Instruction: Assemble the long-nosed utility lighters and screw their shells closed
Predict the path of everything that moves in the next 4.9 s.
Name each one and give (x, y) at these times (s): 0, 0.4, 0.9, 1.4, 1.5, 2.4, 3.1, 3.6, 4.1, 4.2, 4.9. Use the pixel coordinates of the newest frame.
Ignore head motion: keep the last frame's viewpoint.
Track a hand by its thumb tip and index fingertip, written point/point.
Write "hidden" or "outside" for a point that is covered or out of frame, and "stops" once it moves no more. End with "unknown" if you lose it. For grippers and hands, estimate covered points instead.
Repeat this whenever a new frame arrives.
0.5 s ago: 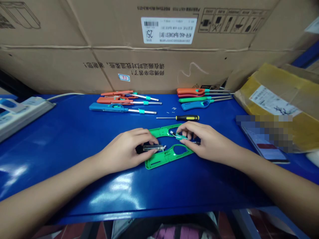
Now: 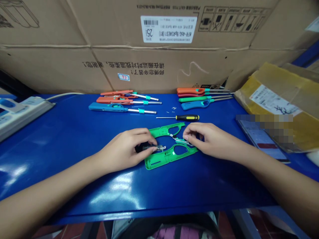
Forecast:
green lighter shell half: (163, 131) (163, 131) (163, 131) (163, 131) (163, 131) (163, 131) (163, 131) (163, 131) (164, 131) (162, 129) (175, 125)
teal lighter trigger: (181, 141) (178, 145) (179, 142) (181, 142) (181, 142) (186, 142) (182, 141) (188, 134) (185, 131) stops
metal nozzle with wired igniter: (189, 143) (187, 147) (189, 142) (190, 141) (191, 141) (188, 144) (196, 152) (201, 150) (197, 145) (192, 139) (199, 147)
left hand: (156, 148)/(159, 147) (156, 147)/(159, 146) (156, 150)/(159, 146) (156, 149)/(160, 143) (157, 145)/(161, 141) (175, 143)/(173, 141) (175, 149)/(176, 145) (171, 149)/(166, 144) (147, 139)/(149, 138) (147, 137)/(149, 135) (155, 168)/(152, 159)
right hand: (184, 138)/(184, 141) (180, 147)/(184, 147) (183, 144)/(186, 145) (186, 145)/(185, 144) (187, 144)/(185, 143) (185, 140)/(187, 143) (186, 139)/(187, 142) (195, 135)/(193, 136) (200, 146)/(203, 148) (197, 141)/(200, 145) (200, 149)/(201, 151)

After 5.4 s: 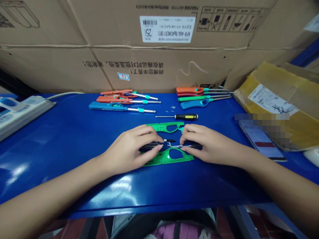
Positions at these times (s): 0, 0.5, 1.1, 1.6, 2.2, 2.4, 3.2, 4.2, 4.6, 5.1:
left hand: (161, 147)/(165, 145) (178, 143)/(177, 143) (181, 143)/(177, 144) (180, 141)/(176, 139) (177, 142)/(176, 141) (177, 143)/(175, 142) (180, 142)/(176, 142) (178, 143)/(176, 142) (178, 145)/(177, 143) (175, 143)/(174, 144)
right hand: (183, 148)/(183, 147) (184, 144)/(185, 144) (188, 143)/(186, 147) (185, 142)/(183, 143) (186, 143)/(183, 145) (186, 144)/(184, 146) (185, 143)/(184, 144) (186, 144)/(182, 147) (186, 145)/(184, 145) (189, 148)/(189, 148)

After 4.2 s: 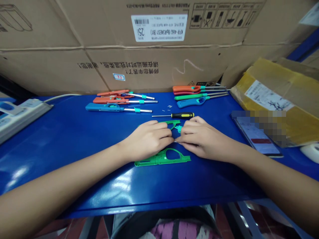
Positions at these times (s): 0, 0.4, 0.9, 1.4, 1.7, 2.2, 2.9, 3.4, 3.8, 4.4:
metal nozzle with wired igniter: (183, 142) (187, 141) (186, 143) (185, 145) (190, 143) (190, 140) (186, 145) (186, 142) stops
right hand: (181, 143)/(177, 146) (181, 143)/(179, 144) (183, 146)/(184, 146) (184, 145)/(185, 149) (183, 145)/(182, 146) (181, 147)/(182, 148) (180, 149)/(180, 151) (181, 144)/(179, 145) (180, 145)/(175, 144) (178, 145)/(174, 146)

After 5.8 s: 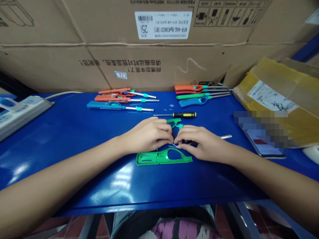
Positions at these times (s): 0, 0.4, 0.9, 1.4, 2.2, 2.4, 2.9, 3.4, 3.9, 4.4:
left hand: (171, 142)/(172, 143) (171, 142)/(172, 144) (172, 141)/(173, 141) (173, 142)/(173, 142) (173, 141)/(172, 142) (170, 140)/(175, 135) (170, 138)/(169, 137) (168, 136)/(168, 136) (172, 136)/(174, 133) (170, 140)/(170, 140)
right hand: (178, 146)/(175, 147) (179, 147)/(176, 148) (182, 141)/(179, 144) (179, 143)/(179, 147) (178, 143)/(179, 147) (179, 143)/(180, 147) (176, 145)/(180, 147) (181, 141)/(180, 141) (186, 141)/(186, 144) (186, 142)/(187, 145)

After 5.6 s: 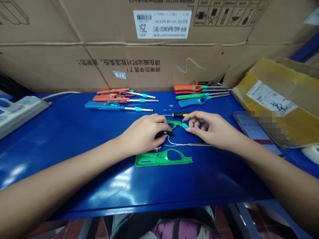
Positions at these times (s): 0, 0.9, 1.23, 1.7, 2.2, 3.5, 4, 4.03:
teal lighter trigger: (185, 125) (183, 131) (179, 137) (178, 140) (174, 143) (166, 155) stops
metal nozzle with wired igniter: (195, 145) (194, 149) (187, 151) (182, 154) (181, 155) (177, 164) stops
left hand: (167, 135)/(172, 134) (167, 139)/(170, 137) (167, 139)/(166, 136) (172, 142)/(171, 138) (169, 142)/(169, 137) (160, 169)/(165, 154) (157, 165)/(164, 158) (157, 165)/(165, 158)
right hand: (185, 128)/(183, 123) (181, 138)/(175, 130) (180, 142)/(174, 136) (177, 146)/(171, 138) (175, 149)/(169, 141) (171, 158)/(167, 156) stops

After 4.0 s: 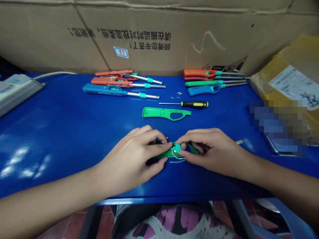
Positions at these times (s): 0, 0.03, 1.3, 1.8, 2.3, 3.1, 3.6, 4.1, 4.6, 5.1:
green lighter shell half: (166, 153) (166, 153) (171, 153) (171, 152) (172, 154) (171, 154) (172, 151) (172, 149) (171, 152) (174, 152)
metal nozzle with wired igniter: (187, 157) (187, 157) (188, 157) (188, 158) (188, 160) (187, 159) (200, 154) (204, 151) (207, 149) (207, 151)
left hand: (166, 157)/(173, 151) (165, 157)/(174, 151) (168, 158)/(175, 149) (168, 161)/(174, 151) (170, 164)/(174, 154) (169, 160)/(180, 148) (177, 154)/(179, 153) (176, 150)/(181, 142) (177, 161)/(185, 145) (171, 156)/(184, 147)
right hand: (182, 152)/(177, 149) (182, 151)/(177, 149) (191, 153)/(191, 157) (188, 155)/(192, 159) (183, 158)/(185, 155) (181, 156)/(182, 146) (187, 158)/(186, 149) (192, 154)/(191, 145) (204, 154)/(206, 153) (207, 154)/(208, 158)

